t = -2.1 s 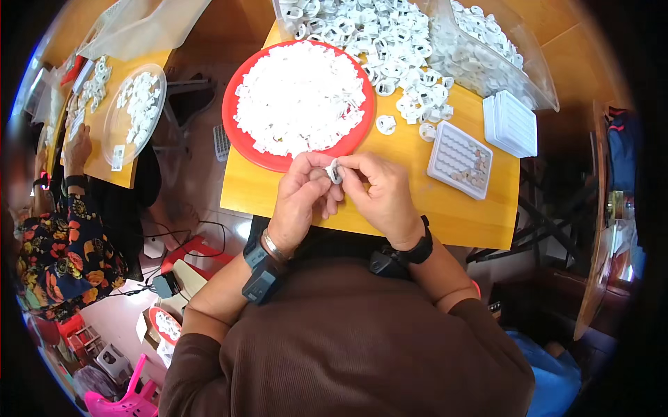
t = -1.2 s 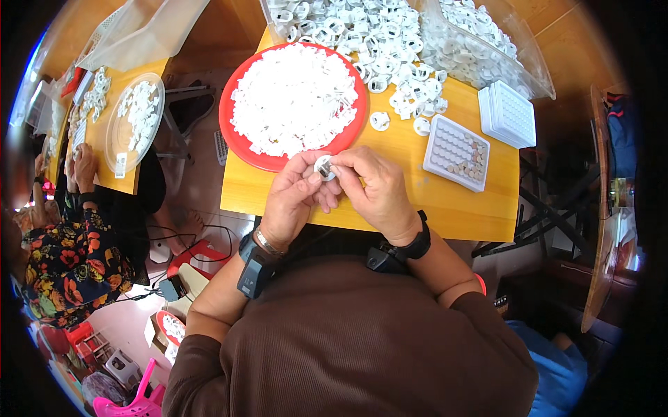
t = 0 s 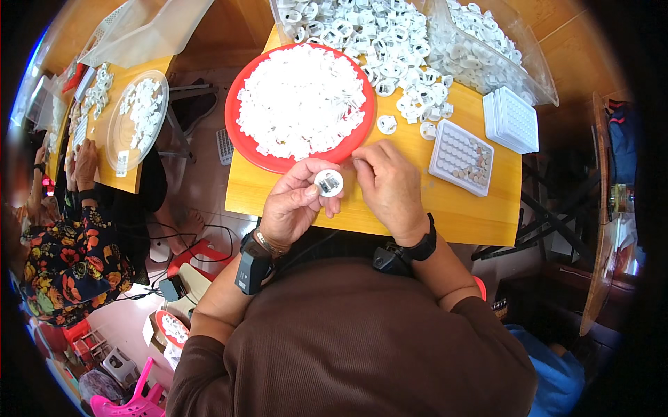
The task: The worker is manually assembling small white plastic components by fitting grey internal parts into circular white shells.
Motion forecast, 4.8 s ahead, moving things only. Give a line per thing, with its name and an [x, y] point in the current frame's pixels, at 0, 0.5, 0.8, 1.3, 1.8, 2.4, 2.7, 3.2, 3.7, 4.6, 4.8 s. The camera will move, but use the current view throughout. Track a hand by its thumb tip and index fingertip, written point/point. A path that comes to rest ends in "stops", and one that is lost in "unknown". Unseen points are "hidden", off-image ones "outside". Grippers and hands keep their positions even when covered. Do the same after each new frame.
white circular plastic shell with grey insert: [329, 182] [326, 179] [329, 184] [330, 177] [328, 174] [325, 173] [321, 158] [333, 97] [381, 68] [409, 68] [400, 72]
left hand: [310, 186]/[331, 168] [308, 174]/[328, 174] [313, 177]/[330, 178] [310, 172]/[331, 169] [307, 172]/[331, 162] [305, 174]/[325, 162] [298, 167]/[322, 144] [291, 107]/[328, 72] [330, 66]/[370, 37] [368, 68]/[405, 38] [360, 71]/[398, 46]
right hand: [362, 164]/[362, 159] [338, 194]/[336, 177] [337, 198]/[337, 184] [340, 189]/[346, 183] [341, 186]/[350, 180] [342, 182]/[349, 177] [345, 167]/[351, 163] [364, 118]/[374, 107] [419, 99]/[431, 86] [442, 91]/[441, 85] [428, 93]/[425, 98]

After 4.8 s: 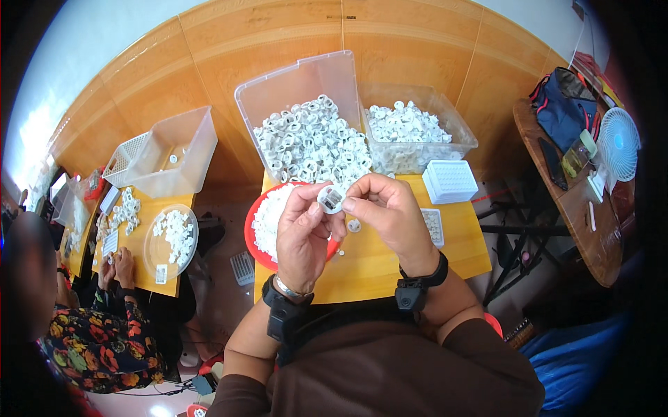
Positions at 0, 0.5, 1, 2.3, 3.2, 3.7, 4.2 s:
white circular plastic shell with grey insert: [331, 198] [317, 214] [315, 221] [314, 229] [309, 240] [311, 243] [301, 252]
left hand: [312, 204]/[327, 187] [300, 216]/[317, 204] [300, 225]/[315, 210] [310, 233]/[313, 219] [288, 236]/[314, 230] [292, 240]/[315, 234] [260, 253]/[276, 239]
right hand: [347, 202]/[348, 204] [331, 220]/[334, 225] [331, 225]/[331, 227] [325, 226]/[331, 226] [325, 237]/[328, 240] [323, 241]/[327, 241] [311, 246]/[317, 248]

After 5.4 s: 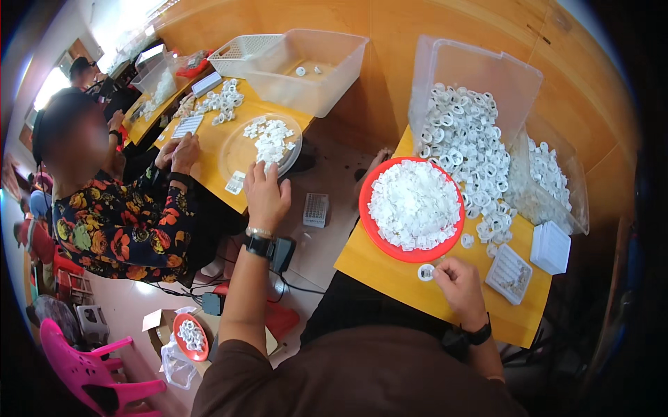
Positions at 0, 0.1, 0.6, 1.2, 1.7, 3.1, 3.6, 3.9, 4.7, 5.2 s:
white circular plastic shell with grey insert: [426, 272] [427, 262] [412, 264] [411, 265] [412, 265] [408, 263] [406, 266] [406, 266] [339, 194] [269, 155]
left hand: [284, 182]/[275, 165] [290, 189]/[288, 179] [397, 263]/[412, 246] [397, 262]/[416, 252] [400, 268]/[415, 254] [402, 271]/[412, 251] [399, 270]/[412, 254] [399, 269]/[414, 253] [337, 204]/[343, 181] [271, 161]/[269, 144]
right hand: [437, 270]/[442, 275] [437, 263]/[442, 266] [426, 264]/[429, 265] [428, 268]/[429, 268] [425, 267]/[429, 264] [420, 265]/[421, 271] [420, 270]/[421, 278] [421, 272]/[422, 280] [425, 270]/[426, 272] [422, 284]/[425, 284]

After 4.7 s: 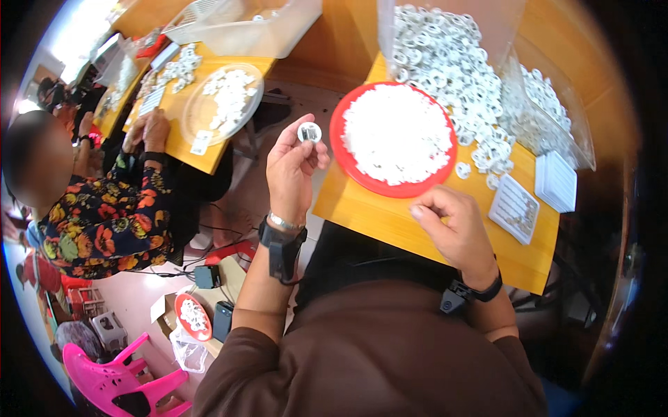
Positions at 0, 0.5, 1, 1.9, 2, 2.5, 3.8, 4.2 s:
white circular plastic shell with grey insert: [309, 132] [233, 108] [207, 109] [202, 110] [200, 111] [197, 114] [193, 109] [195, 109]
left hand: [308, 144]/[311, 119] [235, 114]/[231, 97] [210, 113]/[205, 101] [204, 115]/[201, 103] [203, 116]/[200, 104] [199, 119]/[197, 112] [197, 114]/[192, 102] [198, 115]/[194, 102]
right hand: [419, 209]/[421, 212] [418, 226]/[422, 226] [414, 222]/[417, 222] stops

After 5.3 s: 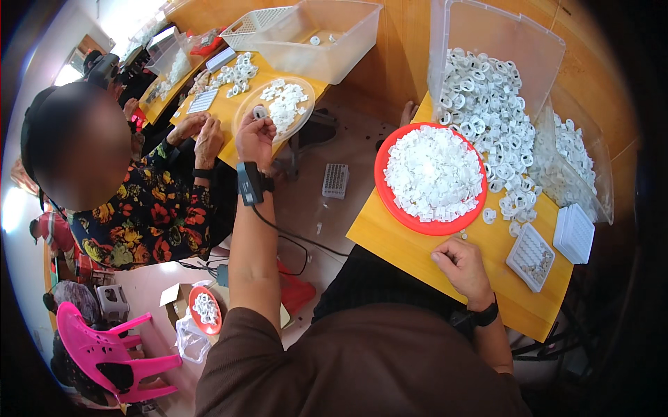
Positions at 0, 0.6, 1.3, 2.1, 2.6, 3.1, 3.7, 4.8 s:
white circular plastic shell with grey insert: [260, 113] [373, 140] [390, 142] [388, 142] [387, 139] [389, 142] [392, 144] [420, 183]
left hand: [263, 119]/[262, 106] [362, 148]/[372, 120] [378, 148]/[392, 124] [379, 146]/[392, 126] [377, 145]/[388, 125] [377, 150]/[388, 123] [379, 151]/[392, 127] [407, 188]/[423, 172]
right hand: [436, 257]/[440, 256] [435, 255]/[438, 257] [435, 255]/[438, 257] [435, 254]/[438, 256] [434, 254]/[437, 255] [435, 256]/[438, 256] [434, 255]/[437, 256] [431, 195]/[428, 200]

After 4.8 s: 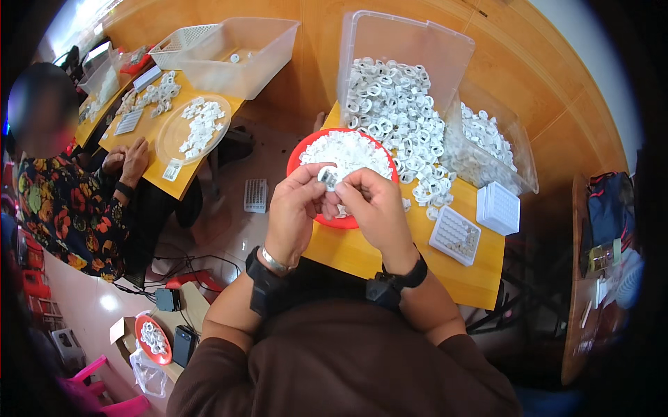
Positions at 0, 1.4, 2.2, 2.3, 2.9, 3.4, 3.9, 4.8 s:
white circular plastic shell with grey insert: [330, 177] [310, 186] [316, 195] [316, 195] [321, 198] [326, 202] [342, 201] [352, 217]
left hand: [318, 183]/[332, 168] [294, 185]/[309, 179] [315, 206]/[315, 189] [315, 206]/[316, 190] [314, 208]/[321, 190] [314, 208]/[325, 189] [331, 209]/[344, 193] [340, 216]/[356, 205]
right hand: [341, 187]/[339, 192] [322, 191]/[323, 189] [320, 210]/[322, 198] [320, 210]/[323, 199] [326, 206]/[330, 200] [334, 209]/[338, 204] [345, 209]/[349, 205] [354, 225]/[354, 220]

